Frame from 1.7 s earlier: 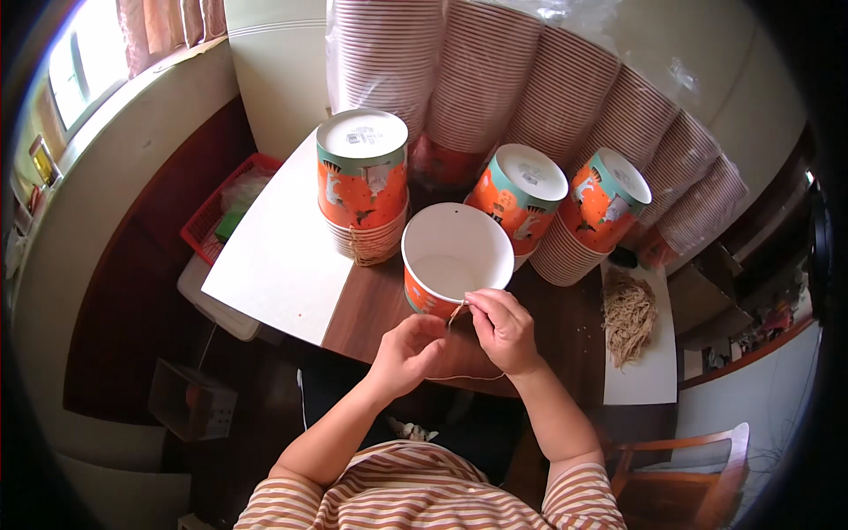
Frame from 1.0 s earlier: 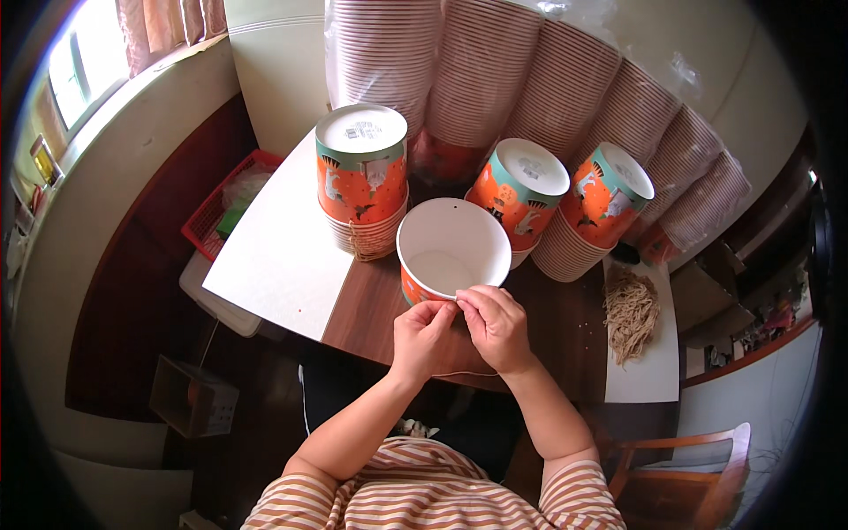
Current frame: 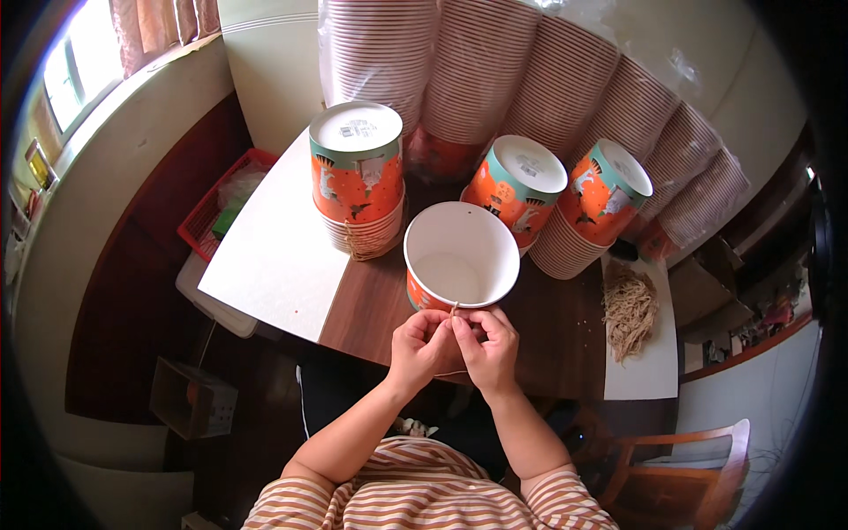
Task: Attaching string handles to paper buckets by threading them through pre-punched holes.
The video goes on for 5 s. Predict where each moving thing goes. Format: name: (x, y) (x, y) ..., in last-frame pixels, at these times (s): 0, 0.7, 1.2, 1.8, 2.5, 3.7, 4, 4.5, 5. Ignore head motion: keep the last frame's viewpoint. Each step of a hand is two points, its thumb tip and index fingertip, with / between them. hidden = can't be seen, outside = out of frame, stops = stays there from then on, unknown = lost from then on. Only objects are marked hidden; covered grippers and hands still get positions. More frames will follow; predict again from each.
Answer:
orange paper bucket with white interior: (461, 260) (450, 261) (447, 259) (446, 255) (446, 254) (455, 267) (461, 290) (490, 288) (493, 286)
tan twine string: (450, 371) (447, 373) (445, 374) (443, 373) (456, 374) (454, 373) (426, 361) (439, 375) (454, 382)
left hand: (448, 320)/(450, 318) (448, 327)/(447, 325) (446, 328)/(445, 328) (441, 317)/(438, 317) (451, 319)/(449, 319) (451, 346)/(453, 337) (407, 370)/(410, 368) (420, 379)/(421, 379) (422, 379)/(434, 380)
right hand: (459, 319)/(463, 314) (449, 317)/(451, 319) (448, 309)/(450, 317) (467, 300)/(471, 283) (458, 303)/(460, 293) (481, 322)/(476, 298) (528, 313)/(512, 306) (530, 320)/(531, 301) (465, 377)/(468, 376)

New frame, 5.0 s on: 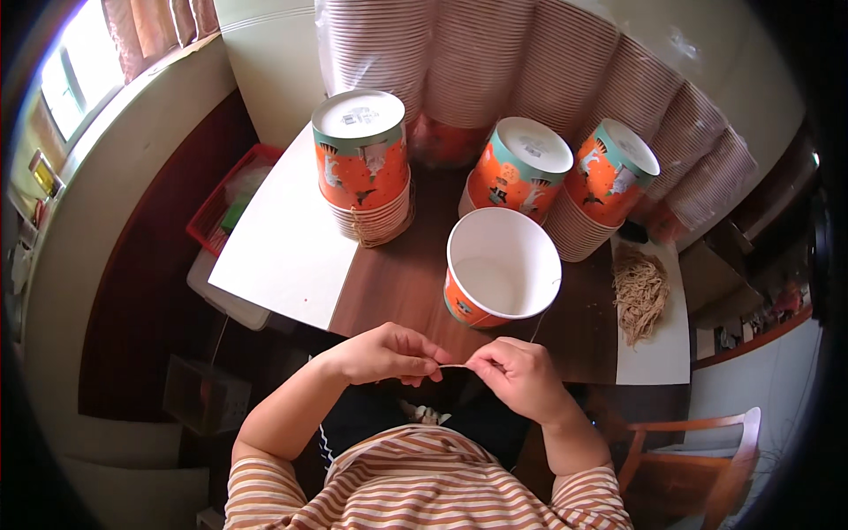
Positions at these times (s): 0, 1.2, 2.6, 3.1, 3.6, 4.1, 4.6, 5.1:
tan twine string: (464, 366) (462, 362) (536, 339) (543, 306) (498, 305) stops
left hand: (432, 364)/(444, 364) (439, 352)/(452, 363) (457, 272)/(443, 225) (444, 325)/(440, 318) (460, 322)/(456, 314) (466, 325)/(458, 316) stops
right hand: (474, 361)/(478, 360) (468, 359)/(468, 351) (525, 337)/(528, 333) (523, 307)/(524, 306) (490, 309)/(489, 306) (484, 309)/(481, 306) stops

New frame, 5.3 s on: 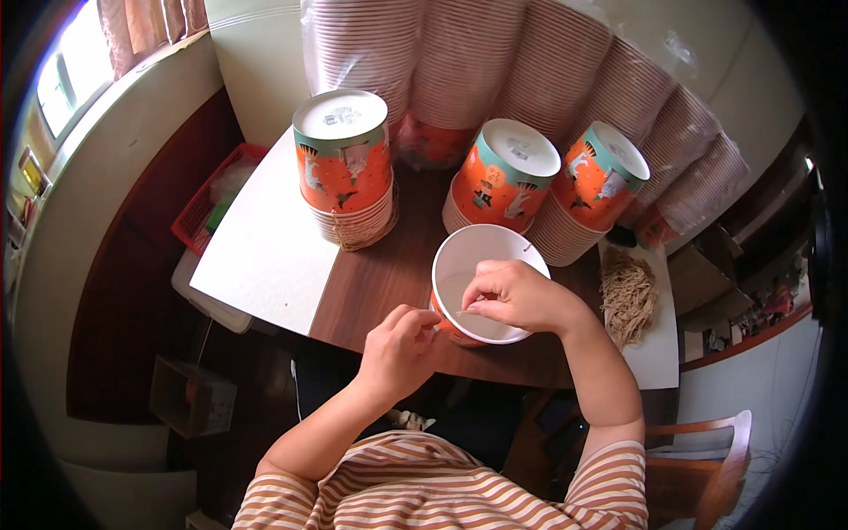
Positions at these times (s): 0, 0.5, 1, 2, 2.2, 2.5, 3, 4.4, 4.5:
tan twine string: (474, 310) (470, 321) (470, 322) (475, 311) (473, 313) (469, 313) (464, 315) (451, 325) (451, 326)
left hand: (441, 331)/(435, 318) (464, 328)/(461, 319) (444, 342)/(458, 320) (440, 336)/(442, 325) (439, 336)/(440, 323) (444, 333)/(444, 321) (447, 332)/(445, 321) (430, 354)/(427, 344) (430, 354)/(427, 341)
right hand: (474, 313)/(470, 308) (482, 325)/(477, 318) (472, 325)/(473, 323) (470, 314)/(469, 312) (467, 315)/(465, 313) (468, 315)/(466, 315) (465, 316)/(462, 314) (474, 343)/(473, 327) (473, 343)/(474, 329)

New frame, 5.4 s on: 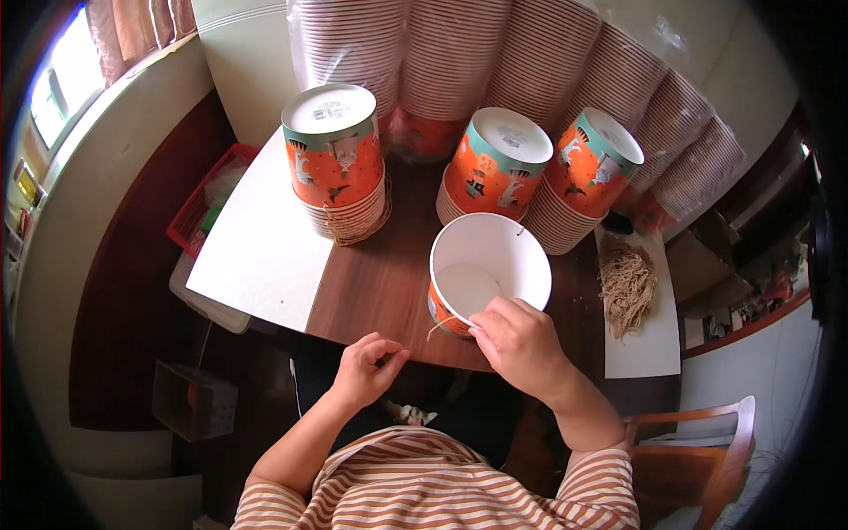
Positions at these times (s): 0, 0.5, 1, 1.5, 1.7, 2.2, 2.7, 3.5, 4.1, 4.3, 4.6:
tan twine string: (450, 319) (454, 319) (455, 326) (482, 321) (477, 321) (492, 328) (503, 295) (512, 282) stops
left hand: (405, 355)/(401, 349) (438, 332)/(437, 323) (447, 344)/(441, 343) (464, 345)/(476, 326) (465, 349)/(479, 334) (447, 337)/(465, 323) (448, 327)/(462, 316) (460, 325)/(471, 307) (463, 332)/(480, 306) (472, 341)/(484, 323) (467, 340)/(472, 325)
right hand: (476, 332)/(480, 326) (479, 333)/(481, 323) (487, 332)/(490, 319) (492, 350)/(493, 337) (487, 358)/(483, 350) (520, 344)/(514, 328) (543, 283)/(542, 273) (488, 331)/(494, 320) (489, 332)/(496, 316) (491, 330)/(496, 315) (493, 339)/(494, 319)

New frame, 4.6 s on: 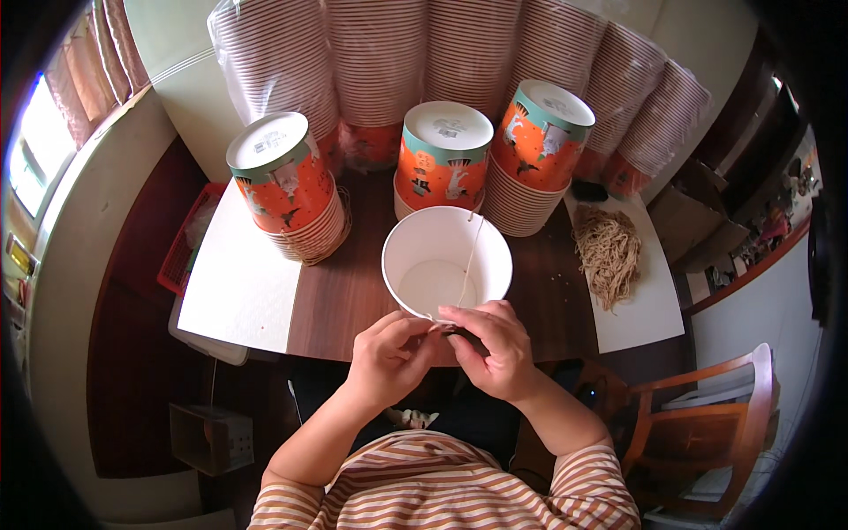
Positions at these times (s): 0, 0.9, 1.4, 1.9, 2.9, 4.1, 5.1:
orange paper bucket with white interior: (447, 268) (447, 270) (446, 268) (447, 269) (429, 262) (428, 264) (423, 259)
tan twine string: (468, 272) (456, 275) (458, 276) (457, 277) (432, 269) (433, 271) (421, 268)
left hand: (432, 339)/(433, 324) (424, 350)/(425, 336) (421, 349)/(423, 341) (408, 341)/(406, 333) (405, 337)/(401, 332) (410, 341)/(406, 332) (404, 329)/(409, 324)
right hand: (458, 334)/(451, 314) (444, 344)/(444, 330) (438, 348)/(440, 341) (424, 340)/(423, 327) (422, 329)/(409, 321) (424, 329)/(410, 322) (432, 331)/(436, 317)

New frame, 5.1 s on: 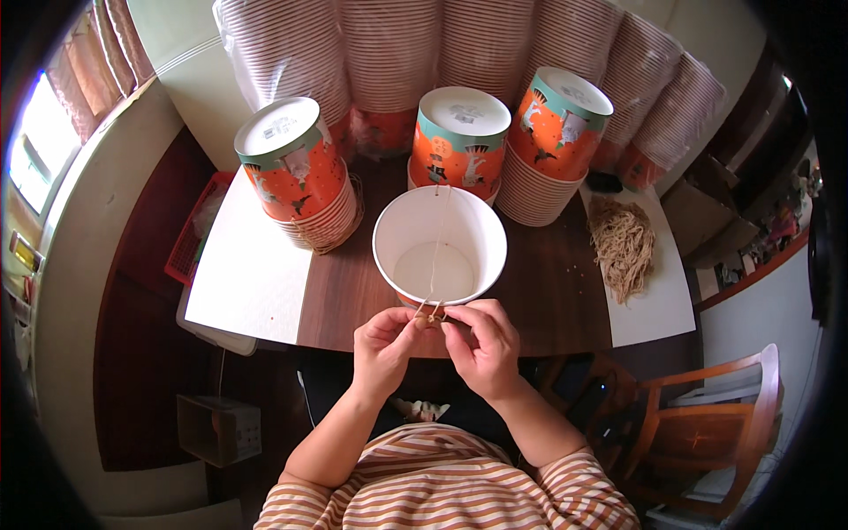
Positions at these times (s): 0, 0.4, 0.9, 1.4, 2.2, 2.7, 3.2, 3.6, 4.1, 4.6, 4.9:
orange paper bucket with white interior: (439, 249) (439, 248) (439, 249) (440, 249) (438, 250) (414, 245) (401, 246) (401, 246) (425, 246) (423, 244) (420, 240)
tan twine string: (436, 258) (439, 257) (439, 256) (426, 260) (437, 262) (413, 266) (404, 270) (400, 271) (416, 274) stops
left hand: (418, 321)/(423, 315) (418, 320)/(424, 315) (415, 316)/(424, 311) (417, 326)/(423, 322) (428, 338)/(425, 336) (431, 345)/(428, 341) (445, 344)/(436, 340) (447, 327)/(442, 321) (443, 320)/(446, 319) (446, 329)/(444, 324) (446, 328)/(442, 323)
right hand: (447, 323)/(452, 308) (445, 323)/(445, 318) (449, 323)/(447, 318) (450, 321)/(453, 313) (443, 327)/(440, 312) (448, 312)/(449, 296) (451, 294)/(448, 296) (445, 297)/(444, 298) (452, 306)/(449, 307) (457, 292)/(452, 295) (451, 287)/(449, 292)

